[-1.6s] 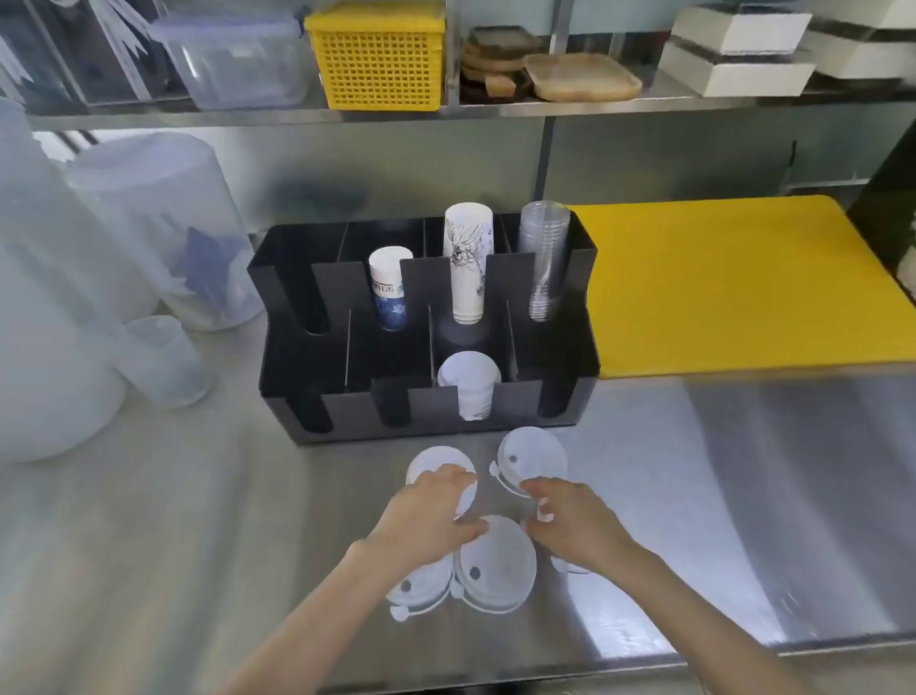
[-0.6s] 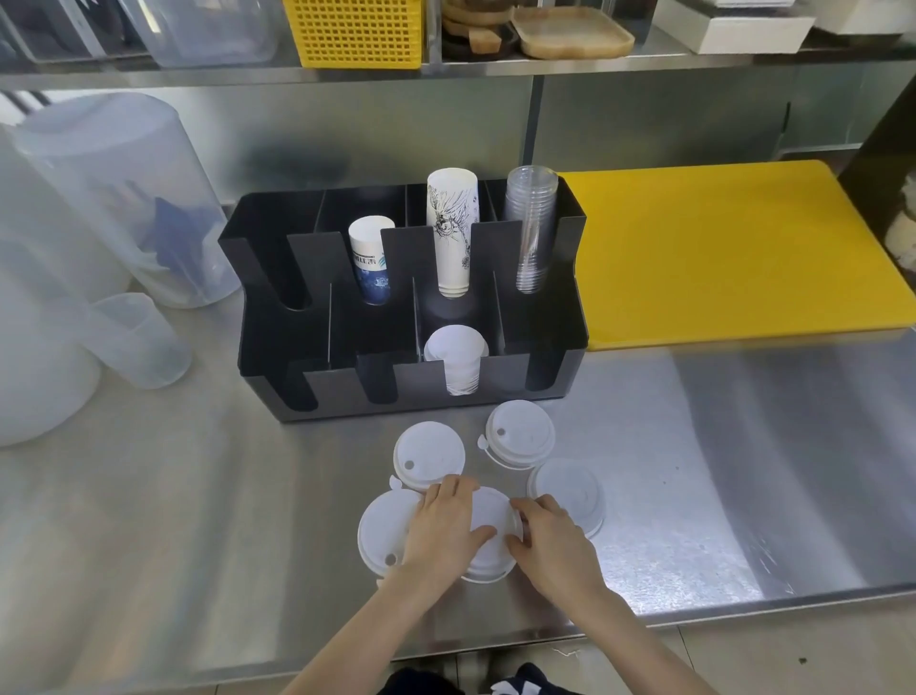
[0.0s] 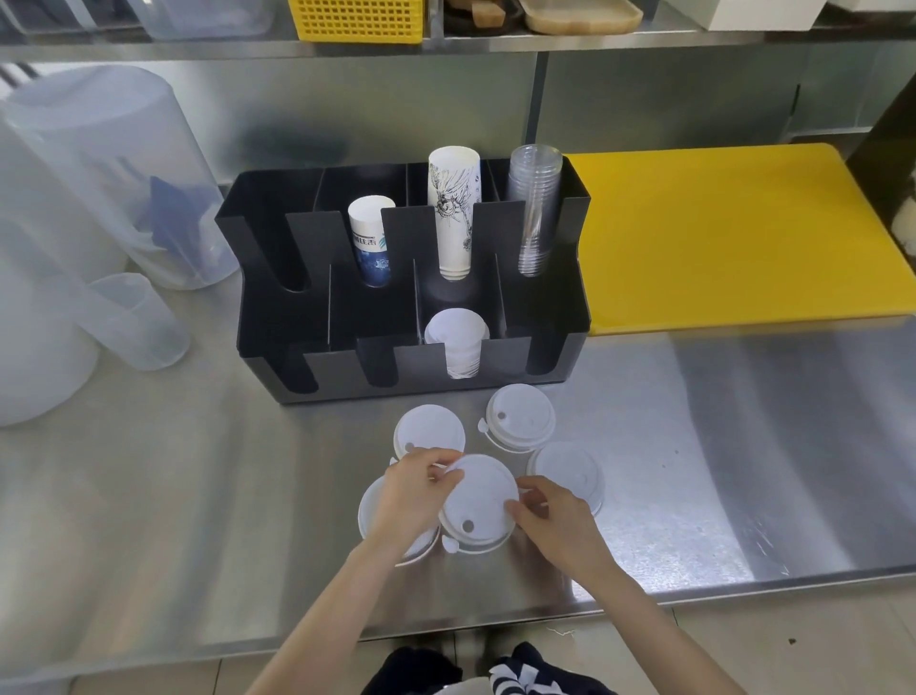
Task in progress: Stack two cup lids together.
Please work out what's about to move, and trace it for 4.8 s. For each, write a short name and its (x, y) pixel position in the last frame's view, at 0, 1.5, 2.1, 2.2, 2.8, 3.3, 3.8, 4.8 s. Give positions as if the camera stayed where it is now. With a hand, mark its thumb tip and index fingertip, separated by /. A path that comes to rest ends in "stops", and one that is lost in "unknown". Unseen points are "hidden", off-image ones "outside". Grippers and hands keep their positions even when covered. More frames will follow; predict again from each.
white plastic cup lid: (477, 502) (386, 524) (400, 521) (400, 524) (400, 524) (400, 524) hidden hidden
white plastic cup lid: (429, 434) (429, 434) (429, 434) (429, 434) (432, 431) (415, 446) (404, 511) (413, 507)
left hand: (456, 462)/(459, 447) (354, 496)/(365, 484) (370, 484)/(368, 474) (373, 469)/(368, 455) (402, 428)/(406, 413) (376, 444)/(369, 428) (369, 524)/(362, 497) (406, 534)/(380, 474)
right hand: (506, 501)/(508, 484) (412, 506)/(418, 496) (434, 479)/(435, 464) (442, 461)/(445, 443) (439, 455)/(448, 438) (441, 452)/(444, 431) (427, 502)/(423, 475) (423, 529)/(422, 471)

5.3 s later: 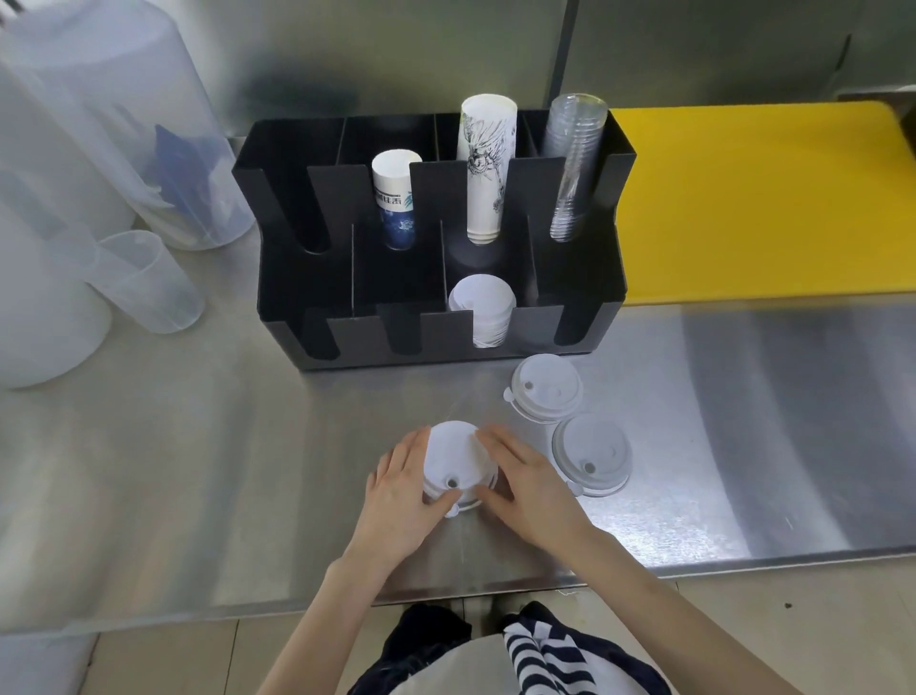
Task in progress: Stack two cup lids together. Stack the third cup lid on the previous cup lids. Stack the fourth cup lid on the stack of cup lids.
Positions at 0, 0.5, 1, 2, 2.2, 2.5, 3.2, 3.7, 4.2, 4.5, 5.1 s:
white plastic cup lid: (591, 453) (591, 453) (599, 450) (476, 446) (460, 451) (457, 455) (457, 456) stops
white plastic cup lid: (545, 387) (545, 387) (545, 387) (545, 387) (545, 387) (545, 387) (545, 387) (545, 387) (547, 387) (545, 384) (488, 408)
left hand: (461, 477)/(432, 415) (559, 457)/(542, 412) (595, 460)/(577, 419) (443, 449)/(444, 425) (432, 459)/(431, 434) (432, 463)/(427, 438) (444, 468)/(429, 435) (471, 403)/(453, 372) (524, 385)/(510, 378) (527, 378)/(525, 374) (455, 393)/(458, 392)
right hand: (476, 478)/(479, 423) (600, 452)/(610, 415) (615, 468)/(623, 433) (502, 457)/(503, 424) (488, 458)/(489, 424) (485, 459)/(483, 427) (490, 455)/(481, 425) (543, 391)/(543, 368) (569, 401)/(576, 394) (572, 395)/(577, 378) (526, 395)/(512, 376)

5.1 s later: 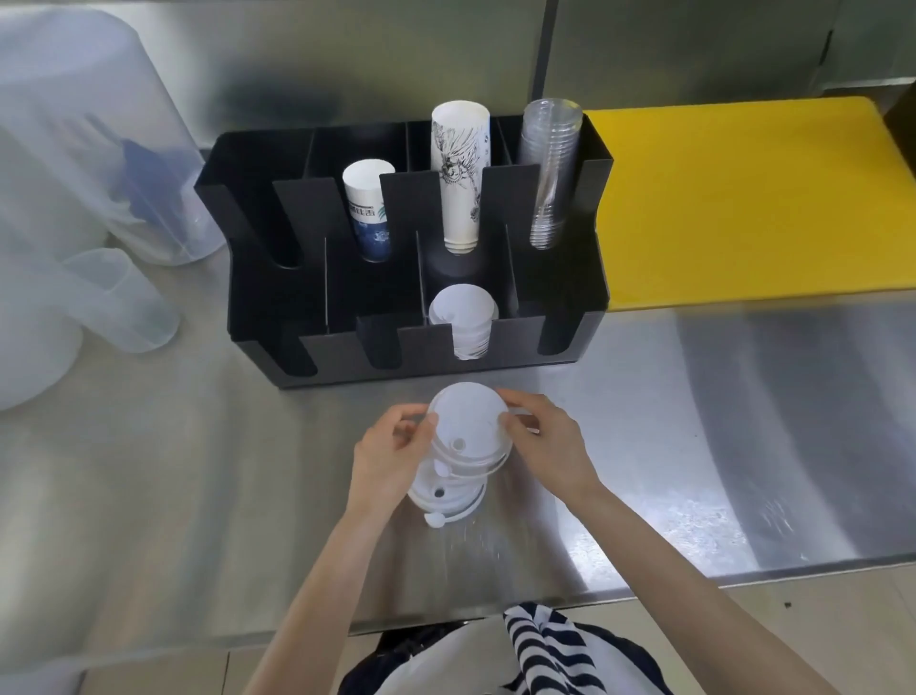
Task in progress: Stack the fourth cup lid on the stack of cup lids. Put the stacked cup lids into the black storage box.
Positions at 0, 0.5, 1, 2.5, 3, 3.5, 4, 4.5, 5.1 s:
white plastic cup lid: (468, 426) (445, 471) (442, 468) (444, 475) (443, 471) (438, 441) (440, 426) (454, 372) (457, 284)
left hand: (433, 412)/(436, 410) (415, 464)/(410, 459) (407, 449)/(410, 440) (412, 461)/(413, 458) (415, 465)/(408, 457) (401, 443)/(399, 428) (410, 434)/(400, 399) (462, 410)/(419, 333) (460, 315)/(426, 244)
right hand: (508, 412)/(493, 391) (473, 448)/(456, 426) (468, 445)/(459, 428) (472, 452)/(475, 439) (474, 449)/(472, 436) (455, 472)/(453, 499) (453, 470)/(449, 490) (468, 412)/(463, 434) (468, 328)/(473, 357)

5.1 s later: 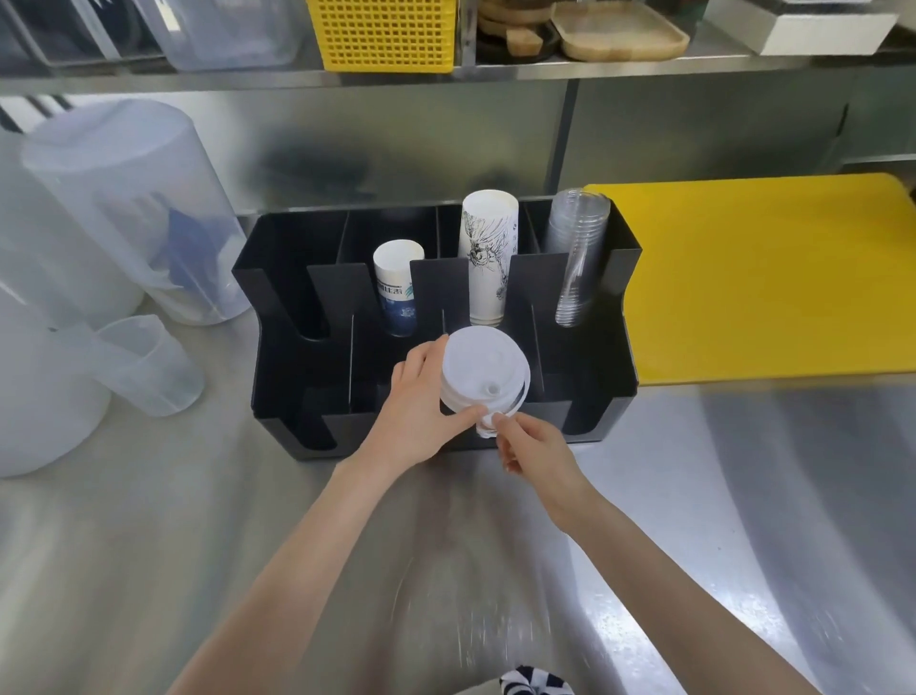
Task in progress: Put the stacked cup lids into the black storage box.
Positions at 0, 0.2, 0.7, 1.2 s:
left hand: (486, 402)/(453, 327) (490, 392)/(457, 320) (501, 381)/(477, 315) (504, 389)/(478, 324)

